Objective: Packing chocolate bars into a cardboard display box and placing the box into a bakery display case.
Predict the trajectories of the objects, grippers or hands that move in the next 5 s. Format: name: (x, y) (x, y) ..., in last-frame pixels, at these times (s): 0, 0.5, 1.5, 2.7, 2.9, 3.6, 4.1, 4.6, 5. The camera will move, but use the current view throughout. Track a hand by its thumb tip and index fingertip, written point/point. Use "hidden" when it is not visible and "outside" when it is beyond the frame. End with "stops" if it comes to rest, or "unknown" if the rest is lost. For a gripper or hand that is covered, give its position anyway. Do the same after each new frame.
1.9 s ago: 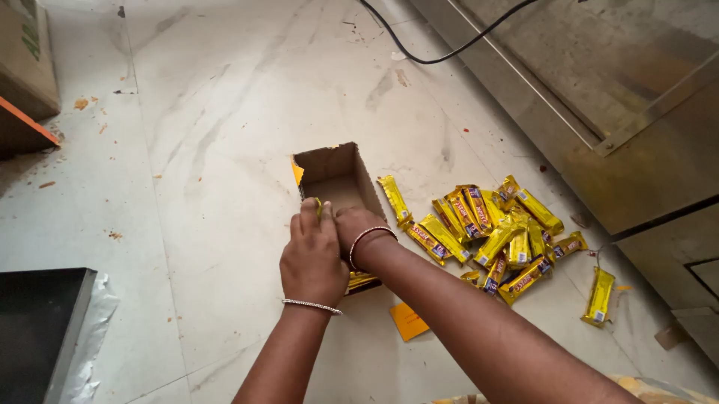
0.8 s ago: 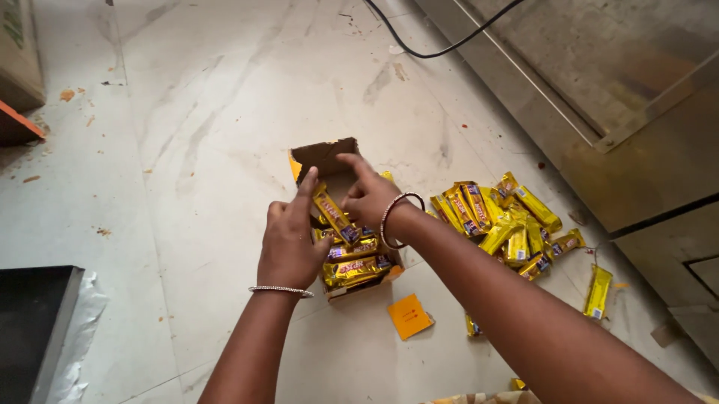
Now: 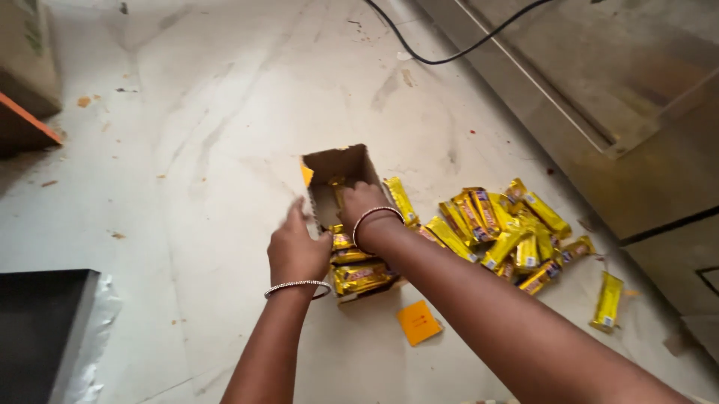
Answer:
gold-wrapped chocolate bar: (339, 195) (336, 198) (332, 219) (353, 231) stops
gold-wrapped chocolate bar: (429, 238) (429, 238) hidden hidden hidden (427, 243) (400, 230) (387, 209) (360, 251)
gold-wrapped chocolate bar: (451, 239) (451, 239) (451, 239) (451, 239) (451, 239) (452, 234) (455, 253) (449, 216) (373, 225)
left hand: (328, 234)/(299, 197) (326, 235)/(309, 205) (313, 231)/(305, 182) (420, 241)/(424, 228) (420, 242)/(421, 232) (417, 254)/(421, 216) (419, 240)/(406, 221) (381, 218)/(378, 214) (366, 273)/(366, 263)
right hand: (339, 215)/(349, 201) (345, 205)/(342, 196) (334, 219)/(324, 207) (442, 229)/(433, 218) (442, 239)/(435, 218) (433, 256)/(434, 229) (443, 262)/(434, 240) (435, 224)/(441, 216) (367, 228)/(365, 200)

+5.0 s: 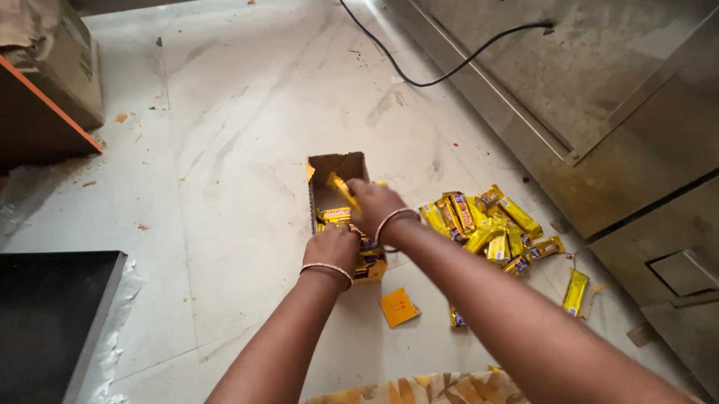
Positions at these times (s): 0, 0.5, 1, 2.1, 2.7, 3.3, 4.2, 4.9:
gold-wrapped chocolate bar: (343, 232) (338, 242) hidden hidden hidden hidden (332, 247) (332, 247)
gold-wrapped chocolate bar: (345, 192) (338, 223) hidden hidden hidden hidden (332, 261) (332, 261)
left hand: (346, 254)/(348, 246) (345, 255)/(348, 253) (342, 239)/(344, 238) (331, 246)/(336, 222) (338, 248)/(332, 215) (359, 257)/(340, 220) (403, 268)/(400, 267) (388, 306)/(385, 292)
right hand: (351, 212)/(351, 187) (353, 237)/(343, 219) (356, 250)/(358, 241) (345, 247)/(341, 215) (346, 249)/(321, 190) (343, 271)/(313, 211) (410, 266)/(407, 247) (433, 294)/(423, 276)

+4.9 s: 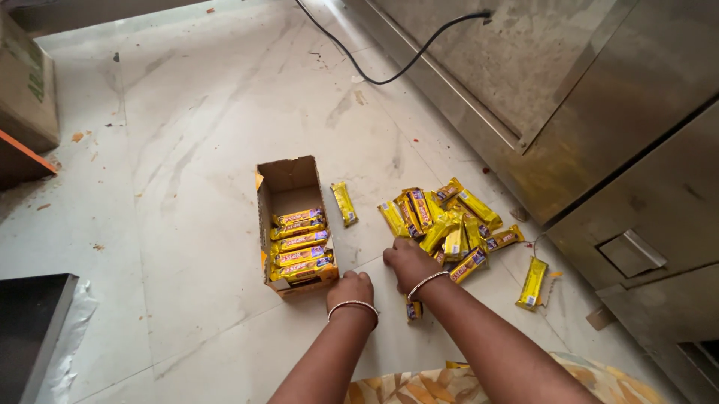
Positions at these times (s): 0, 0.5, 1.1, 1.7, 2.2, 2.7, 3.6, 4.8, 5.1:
gold-wrapped chocolate bar: hidden (413, 248) (383, 252) (322, 248) (317, 246) (319, 245) (318, 246) hidden hidden
left hand: (360, 297)/(357, 284) (366, 306)/(362, 293) (396, 280)/(379, 256) (318, 265)/(308, 250) (308, 271)/(307, 266) (314, 267)/(314, 259) (317, 294)/(311, 259) (326, 272)/(287, 247) (325, 264)/(306, 248)
right hand: (402, 279)/(390, 264) (411, 267)/(415, 257) (376, 222)/(384, 220) (334, 231)/(327, 229) (324, 263)/(321, 260) (325, 274)/(319, 262) (330, 289)/(320, 264) (318, 268)/(318, 256) (311, 279)/(311, 255)

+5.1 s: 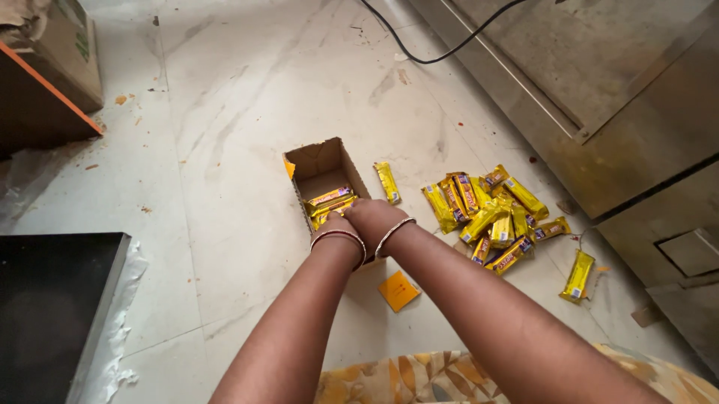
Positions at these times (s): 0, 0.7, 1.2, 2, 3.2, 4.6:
gold-wrapped chocolate bar: (481, 250) hidden hidden hidden (401, 191) (330, 204)
left hand: (362, 240)/(341, 222) (403, 230)/(399, 219) (457, 257)/(454, 236) (473, 265)/(459, 258) (406, 207)/(400, 200) (312, 209)/(315, 208)
right hand: (354, 252)/(354, 229) (409, 221)/(404, 213) (475, 239)/(471, 233) (474, 246)/(475, 245) (408, 180)/(413, 187) (340, 211)/(330, 188)

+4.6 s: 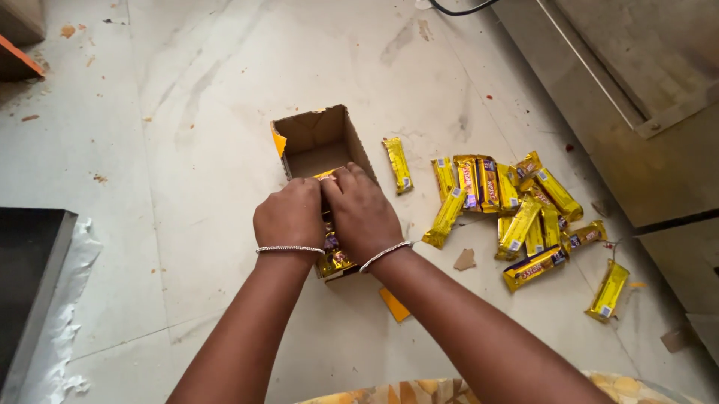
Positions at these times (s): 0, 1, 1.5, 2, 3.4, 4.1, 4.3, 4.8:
gold-wrapped chocolate bar: (328, 195) (327, 195) (330, 189) (353, 195) stops
gold-wrapped chocolate bar: (446, 217) (446, 217) (446, 217) hidden (443, 200) (401, 168) (364, 174) (352, 186)
left hand: (306, 201)/(310, 199) (310, 206)/(309, 208) (313, 202)/(309, 197) (418, 182)/(417, 166) (456, 211)/(451, 198) (415, 142)/(398, 148) (363, 152)/(358, 148) (343, 179)/(352, 156)
right hand: (338, 208)/(328, 181) (336, 217)/(327, 192) (337, 215)/(328, 195) (424, 189)/(421, 158) (476, 194)/(473, 191) (416, 171)/(418, 133) (371, 178)/(371, 138) (356, 192)/(357, 176)

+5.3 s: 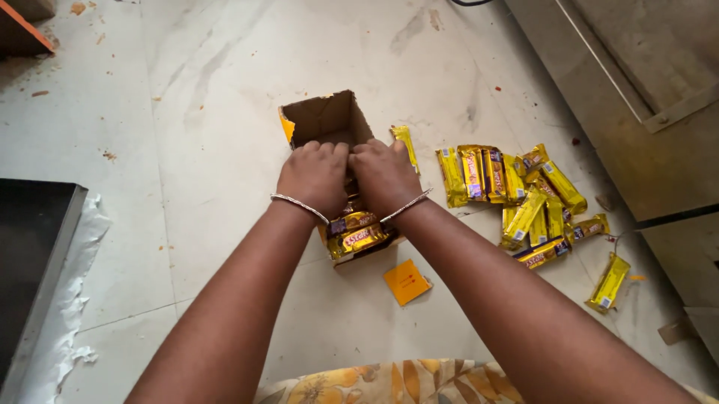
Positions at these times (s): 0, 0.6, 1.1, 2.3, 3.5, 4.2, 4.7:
gold-wrapped chocolate bar: (452, 176) (452, 176) (452, 176) (474, 174) (465, 143) (390, 163) (383, 166)
left hand: (336, 176)/(338, 161) (339, 184)/(345, 136) (323, 175)/(338, 148) (481, 214)/(497, 187) (495, 164)/(499, 136) (381, 169)/(384, 155) (380, 167)/(375, 156)
right hand: (362, 174)/(356, 173) (350, 200)/(347, 178) (440, 178)/(431, 168) (502, 204)/(502, 187) (512, 138)/(506, 140) (407, 159)/(399, 147) (404, 163)/(398, 161)

